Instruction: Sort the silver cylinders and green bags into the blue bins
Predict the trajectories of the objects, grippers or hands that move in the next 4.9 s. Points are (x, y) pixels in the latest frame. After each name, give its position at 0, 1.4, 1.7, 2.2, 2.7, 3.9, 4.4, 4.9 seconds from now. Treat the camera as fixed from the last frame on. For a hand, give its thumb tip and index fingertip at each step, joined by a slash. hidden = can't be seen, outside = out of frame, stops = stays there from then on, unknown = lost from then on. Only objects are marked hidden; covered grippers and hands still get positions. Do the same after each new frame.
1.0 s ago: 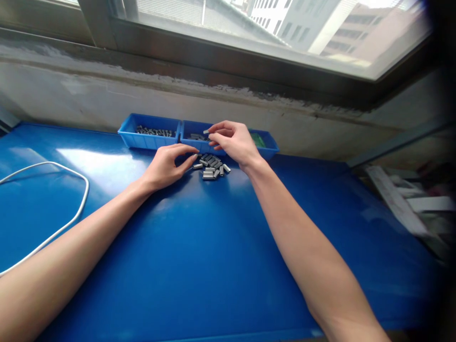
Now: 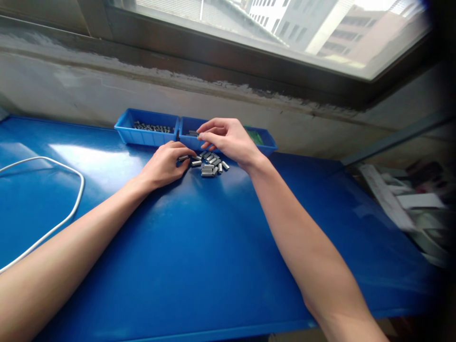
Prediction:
silver cylinder: (192, 157) (191, 149) (204, 134) hidden hidden hidden hidden hidden
silver cylinder: (196, 163) (196, 163) (196, 163) (198, 163) (192, 147) (205, 131) hidden hidden
left hand: (190, 161)/(198, 157) (195, 144)/(185, 132) (198, 158)/(195, 157) (197, 164)/(201, 161) (194, 149)/(191, 144) (204, 172)/(206, 160) (199, 169)/(206, 162) (195, 163)/(201, 161)
right hand: (197, 138)/(198, 135) (197, 153)/(191, 147) (208, 138)/(203, 130) (204, 139)/(200, 135) (202, 142)/(196, 139) (208, 135)/(204, 128) (205, 136)/(203, 132) (201, 138)/(199, 134)

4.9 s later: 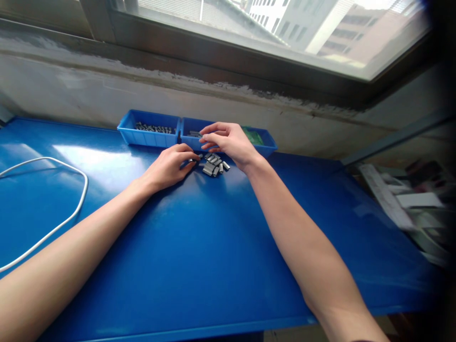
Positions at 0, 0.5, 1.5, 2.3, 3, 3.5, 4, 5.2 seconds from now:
silver cylinder: (194, 160) (187, 149) (187, 149) hidden hidden hidden hidden hidden
silver cylinder: hidden (197, 157) hidden hidden (192, 147) (190, 146) (200, 138) hidden
left hand: (196, 163)/(202, 161) (193, 143)/(192, 143) (199, 157)/(191, 136) (200, 166)/(209, 161) (193, 150)/(195, 148) (196, 150)/(189, 129) (196, 145)/(195, 140) (200, 161)/(205, 157)
right hand: (202, 138)/(200, 134) (200, 140)/(198, 137) (199, 155)/(188, 148) (209, 138)/(204, 129) (200, 143)/(197, 136) (196, 156)/(189, 148) (203, 140)/(200, 135) (207, 136)/(204, 131)

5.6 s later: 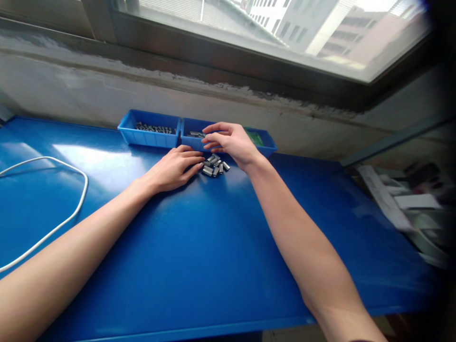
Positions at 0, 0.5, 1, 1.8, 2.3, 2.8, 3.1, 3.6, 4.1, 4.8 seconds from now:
silver cylinder: hidden (190, 154) (190, 145) hidden hidden hidden hidden hidden hidden hidden
silver cylinder: hidden hidden hidden hidden (196, 160) (187, 146) (191, 144) (196, 141) hidden hidden
left hand: (203, 167)/(207, 162) (194, 157)/(198, 152) (194, 148)/(184, 123) (203, 173)/(211, 167) (196, 162)/(200, 161) (190, 138)/(188, 145) (193, 144)/(188, 140) (198, 151)/(188, 140) (201, 174)/(209, 168) (196, 158)/(201, 157)
right hand: (206, 138)/(204, 132) (203, 140)/(201, 134) (199, 157)/(192, 147) (210, 137)/(206, 127) (206, 138)/(204, 131) (200, 143)/(197, 136) (196, 151)/(191, 139) (199, 142)/(197, 136) (207, 136)/(203, 130) (204, 139)/(200, 134)

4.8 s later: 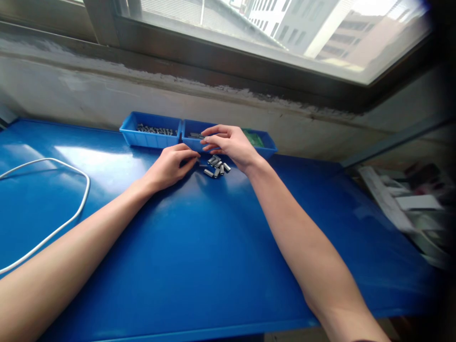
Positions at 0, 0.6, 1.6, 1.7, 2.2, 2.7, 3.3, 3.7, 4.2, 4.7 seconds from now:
silver cylinder: (197, 158) (191, 145) (189, 146) (190, 149) (214, 134) hidden hidden hidden hidden hidden
silver cylinder: hidden hidden hidden hidden hidden hidden hidden (218, 165) (207, 147) (217, 137)
left hand: (197, 160)/(202, 158) (194, 145)/(188, 145) (197, 152)/(185, 144) (197, 153)/(185, 142) (206, 172)/(214, 162) (208, 181)/(214, 156) (202, 171)/(205, 159) (197, 170)/(205, 159) (194, 170)/(201, 164) (201, 166)/(203, 163)
right hand: (205, 140)/(201, 135) (199, 150)/(194, 147) (196, 149)/(191, 143) (196, 149)/(191, 144) (217, 130)/(212, 127) (230, 176)/(224, 168) (216, 164)/(207, 158) (222, 172)/(217, 169) (213, 149)/(211, 145) (223, 128)/(224, 126)

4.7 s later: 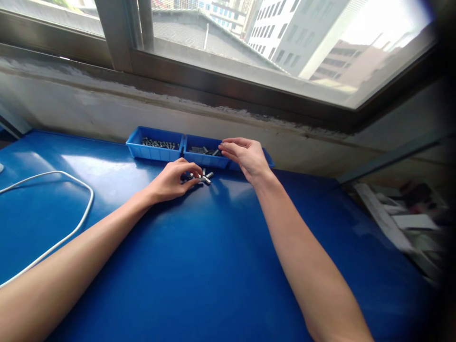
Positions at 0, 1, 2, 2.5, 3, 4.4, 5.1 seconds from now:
silver cylinder: (198, 177) (195, 163) hidden hidden hidden hidden hidden
silver cylinder: hidden hidden (192, 171) (188, 164) (184, 161) (209, 150) hidden
left hand: (201, 180)/(203, 176) (198, 163)/(193, 162) (192, 175)/(196, 171) (188, 160)/(194, 155) (188, 151)/(187, 151) (203, 177)/(208, 169) (193, 172)/(199, 166)
right hand: (222, 144)/(223, 142) (197, 164)/(194, 160) (211, 152)/(210, 145) (207, 153)/(204, 149) (197, 165)/(194, 159) (215, 148)/(212, 142) (213, 150)/(210, 145)

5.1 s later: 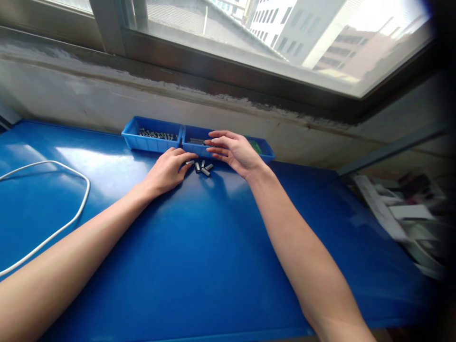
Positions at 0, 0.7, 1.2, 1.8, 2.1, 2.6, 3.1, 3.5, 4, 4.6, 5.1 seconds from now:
silver cylinder: hidden hidden hidden hidden (195, 169) (188, 154) (186, 159) (192, 155) (203, 144) (215, 147) hidden
left hand: (193, 163)/(198, 157) (194, 150)/(189, 142) (195, 153)/(189, 144) (202, 176)/(212, 170) (200, 173)/(205, 169) (192, 149)/(193, 145) (192, 149)/(188, 146) (193, 155)/(187, 134) (198, 157)/(196, 147) (200, 173)/(200, 172) (198, 168)/(198, 162)
right hand: (213, 141)/(210, 135) (198, 160)/(193, 151) (197, 154)/(193, 150) (216, 139)/(212, 135) (212, 145)/(209, 144) (206, 152)/(202, 150) (191, 163)/(190, 158) (188, 153)/(198, 154) (206, 142)/(209, 141) (213, 138)/(214, 138) (207, 141)/(208, 142)

